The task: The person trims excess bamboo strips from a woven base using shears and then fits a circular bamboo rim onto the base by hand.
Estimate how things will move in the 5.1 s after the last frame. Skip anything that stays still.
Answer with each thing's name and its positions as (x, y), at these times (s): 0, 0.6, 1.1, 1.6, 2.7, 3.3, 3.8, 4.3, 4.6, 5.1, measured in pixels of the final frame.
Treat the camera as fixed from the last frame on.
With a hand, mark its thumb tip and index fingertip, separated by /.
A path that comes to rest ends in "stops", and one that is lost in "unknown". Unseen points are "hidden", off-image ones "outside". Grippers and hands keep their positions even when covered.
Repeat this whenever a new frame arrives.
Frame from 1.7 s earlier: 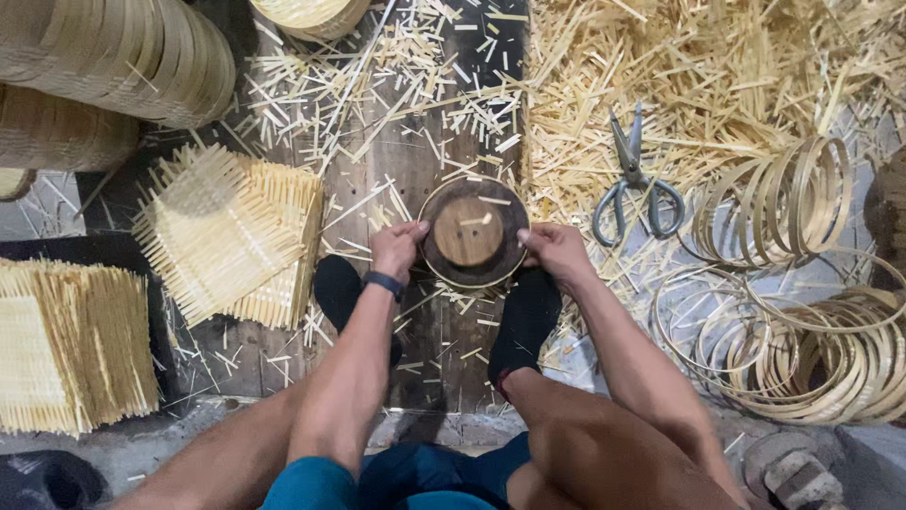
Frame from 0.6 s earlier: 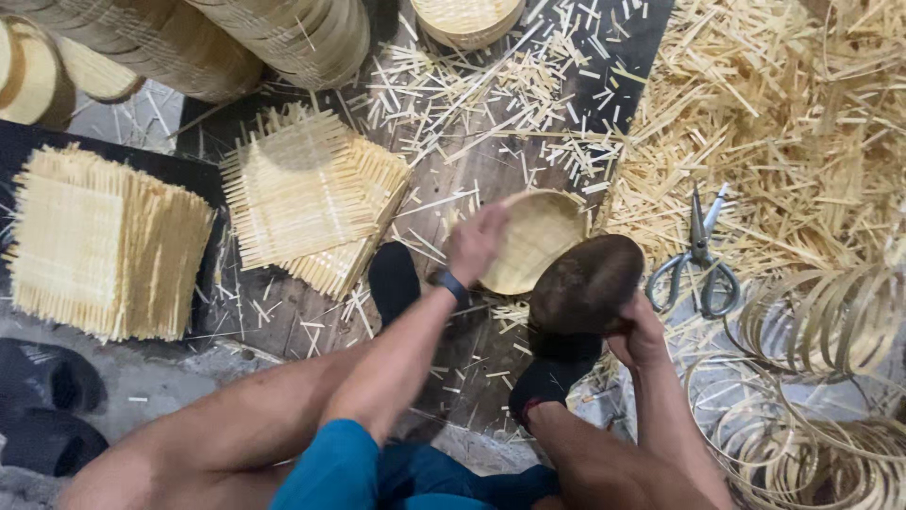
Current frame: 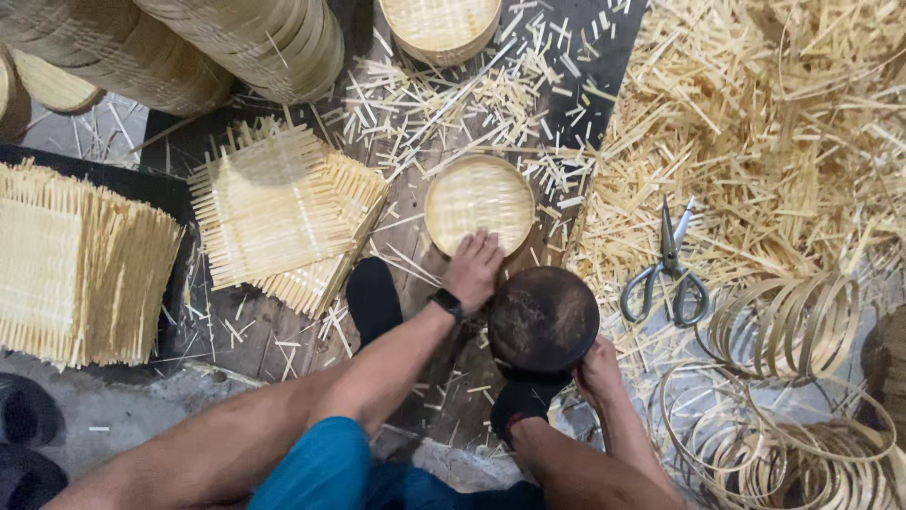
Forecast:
round dark wooden mold: (542, 320) (547, 323) (548, 322) (523, 250) hidden hidden hidden hidden hidden hidden
round woven bamboo tray: (480, 207) outside outside outside stops
woven bamboo mat: (269, 203) (269, 203) (269, 203) (252, 195) (506, 261) (522, 261) (531, 254) (539, 256) (517, 254) (517, 254)
circular bamboo rim: hidden hidden hidden hidden hidden hidden (879, 355) (865, 366) (594, 328) (538, 377)
left hand: (492, 265)/(499, 245) (446, 47)/(452, 35) (449, 49)/(449, 29) (311, 255)/(278, 190) (463, 257)/(446, 238) (504, 324)/(540, 278) (510, 325)/(542, 280) (540, 306)/(550, 253) (566, 235)/(572, 240) (541, 248)/(524, 303)
right hand: (580, 334)/(565, 333) (586, 334)/(565, 340) (581, 331)/(564, 335) (588, 273)/(563, 270) (562, 283)/(573, 269) (573, 284)/(590, 271) (883, 369)/outside (791, 377)/(788, 382) (596, 388)/(612, 366) (537, 320)/(539, 298)

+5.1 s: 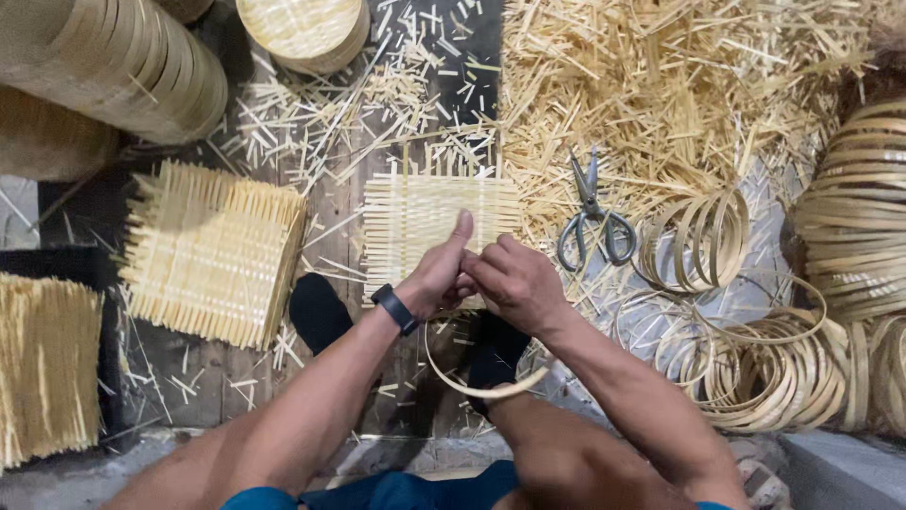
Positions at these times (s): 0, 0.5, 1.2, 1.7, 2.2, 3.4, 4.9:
circular bamboo rim: (486, 336) (478, 242) (483, 277) (493, 262) (495, 276) (450, 237) (457, 240)
left hand: (460, 216)/(458, 272) (404, 200)/(434, 215) (456, 238)/(452, 266) (419, 216)/(426, 238) (425, 217)/(432, 240) (398, 233)/(391, 227) (403, 228)/(395, 222)
right hand: (471, 283)/(466, 261) (555, 209)/(532, 207) (556, 244)/(553, 277) (586, 229)/(562, 264) (580, 228)/(560, 261) (503, 236)/(509, 229) (505, 234)/(512, 228)

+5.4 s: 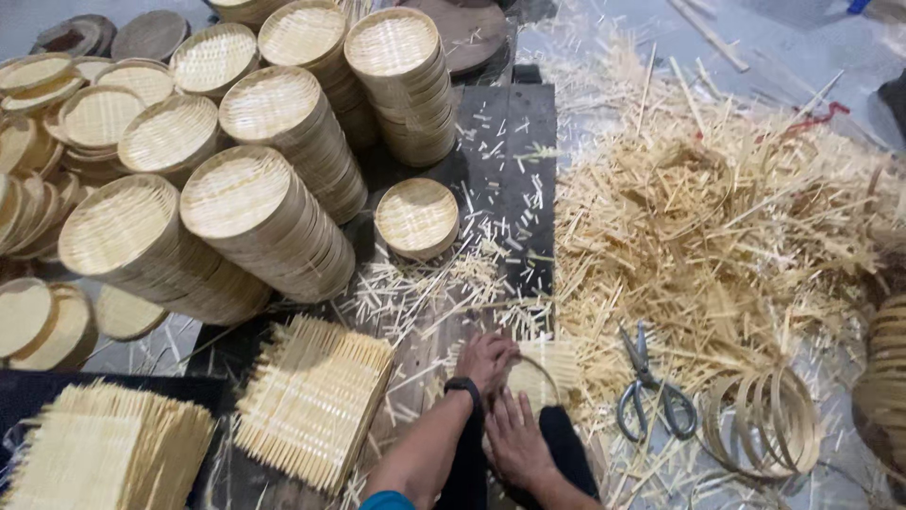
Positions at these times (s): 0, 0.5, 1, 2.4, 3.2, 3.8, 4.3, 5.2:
woven bamboo mat: (520, 392) (510, 384) (516, 393) (517, 384) (515, 382) stops
circular bamboo rim: (520, 402) (508, 389) (513, 397) (508, 384) stops
gray metal shears: (646, 380) (646, 380) (646, 380) (642, 381) (615, 439) (590, 441) (578, 406) (569, 384)
left hand: (514, 351)/(515, 347) (510, 336)/(505, 340) (519, 347)/(506, 344) (535, 412)/(524, 363) (534, 419)/(537, 371) (527, 412)/(510, 356) (524, 414)/(514, 355) (532, 408)/(513, 352)
right hand: (486, 447)/(489, 403) (517, 350)/(515, 337) (543, 335)/(540, 345) (637, 415)/(665, 399) (602, 454)/(620, 455) (581, 457)/(600, 439) (583, 420)/(598, 412) (580, 405)/(599, 385)

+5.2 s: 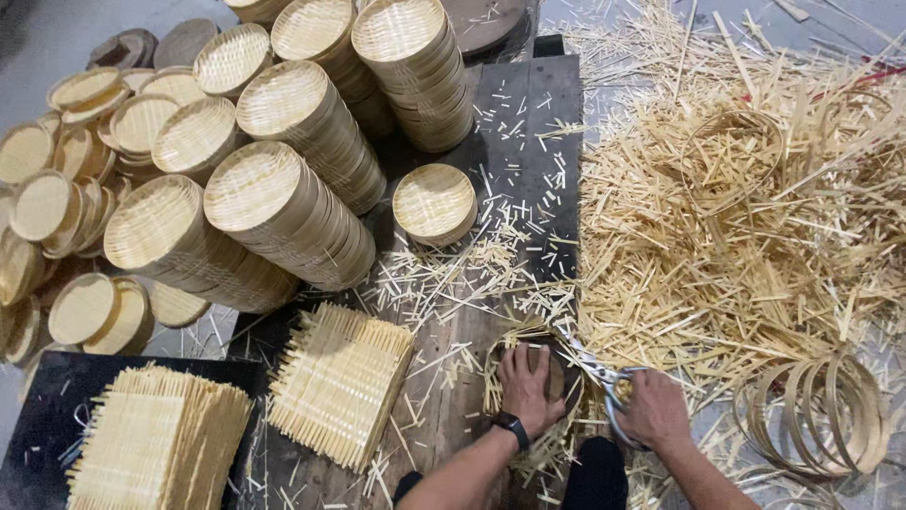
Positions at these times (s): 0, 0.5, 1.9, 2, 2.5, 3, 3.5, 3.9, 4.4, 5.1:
round dark wooden mold: (532, 374) (540, 377) (539, 390) (541, 390) (540, 387) (542, 389) (540, 393) stops
woven bamboo mat: (532, 377) (540, 380) (539, 391) (540, 393) (539, 388) (541, 391) (540, 394) (542, 398) stops
circular bamboo rim: (532, 377) (540, 380) (539, 391) (540, 393) (539, 388) (541, 391) (540, 394) (542, 398) stops
gray metal shears: (606, 377) (598, 370) (618, 401) (616, 391) (643, 397) (664, 400) (604, 410) (601, 396) (594, 398) (625, 391)
left hand: (561, 403)/(541, 344) (544, 423)/(565, 363) (546, 424)/(555, 362) (547, 424)/(562, 361) (562, 414)/(545, 359) (563, 415)/(543, 356) (545, 440)/(565, 382) (562, 433)/(560, 372) (537, 446)/(575, 396) (543, 439)/(573, 400)
right hand: (617, 400)/(639, 379) (616, 396)/(641, 383) (620, 409)/(644, 395) (615, 405)/(644, 389) (633, 407)/(656, 403) (643, 400)/(656, 403) (613, 425)/(640, 411) (615, 414)/(639, 400) (618, 419)/(637, 394) (634, 406)/(653, 409)

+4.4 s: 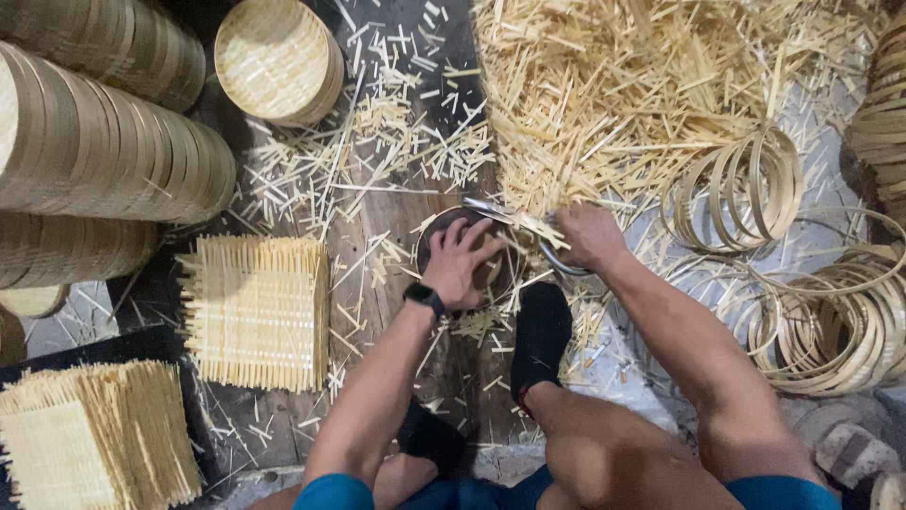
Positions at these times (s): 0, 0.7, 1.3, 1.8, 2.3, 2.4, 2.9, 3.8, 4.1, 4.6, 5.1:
round dark wooden mold: (467, 254) (470, 256) (484, 267) (474, 264) (475, 248) (476, 252) (499, 260) (503, 286) (452, 266) stops
woven bamboo mat: (467, 256) (470, 259) (483, 268) (474, 265) (475, 251) (477, 253) (483, 253) (411, 201) (275, 63) (266, 55) (262, 51)
circular bamboo rim: (467, 256) (470, 259) (483, 268) (474, 265) (475, 251) (477, 253) (485, 253) (411, 201) (275, 63) (266, 55) (262, 51)
gray metal shears: (529, 227) (559, 210) (592, 204) stops
left hand: (477, 301)/(506, 242) (482, 293)/(505, 247) (483, 216)/(477, 213) (425, 259)/(421, 256) (447, 282)/(447, 282) (456, 288)/(460, 288) (467, 273)/(455, 243) (414, 256)/(428, 234) (305, 148)/(314, 120) (284, 114)/(295, 96) (285, 114)/(281, 91)
right hand: (553, 248)/(570, 217) (568, 230)/(587, 226) (521, 247)/(527, 249) (518, 260)/(523, 266) (515, 272)/(518, 279) (511, 275)/(514, 281) (489, 273)/(517, 233) (518, 294)/(511, 284) (504, 280)/(500, 280) (510, 289)/(504, 285) (512, 286)/(502, 285)

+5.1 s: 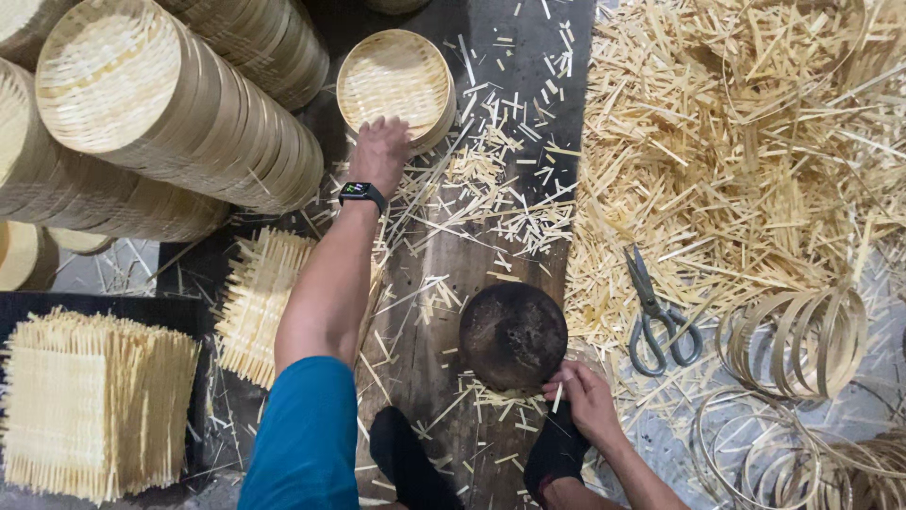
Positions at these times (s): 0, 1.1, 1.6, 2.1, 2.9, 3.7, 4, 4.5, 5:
round dark wooden mold: (512, 336) (504, 306) hidden hidden hidden hidden hidden hidden hidden
woven bamboo mat: (283, 309) (301, 308) (505, 315) (505, 310) (520, 312) stops
circular bamboo rim: hidden hidden hidden hidden outside (630, 397) (599, 394) (590, 452) (612, 358)
left hand: (402, 149)/(405, 128) (333, 360)/(304, 324) (470, 381)/(509, 363) (458, 310)/(450, 293) (445, 289)/(419, 262) (592, 295)/(608, 311) (579, 338)/(593, 335) (574, 316)/(561, 378) (524, 284)/(539, 311)
right hand: (566, 373)/(554, 367) (528, 375)/(521, 371) (571, 330)/(559, 320) (556, 331)/(562, 322) (887, 389)/(879, 382) (765, 481)/(739, 474) (626, 379)/(640, 349) (574, 375)/(586, 373) (731, 331)/(684, 342)

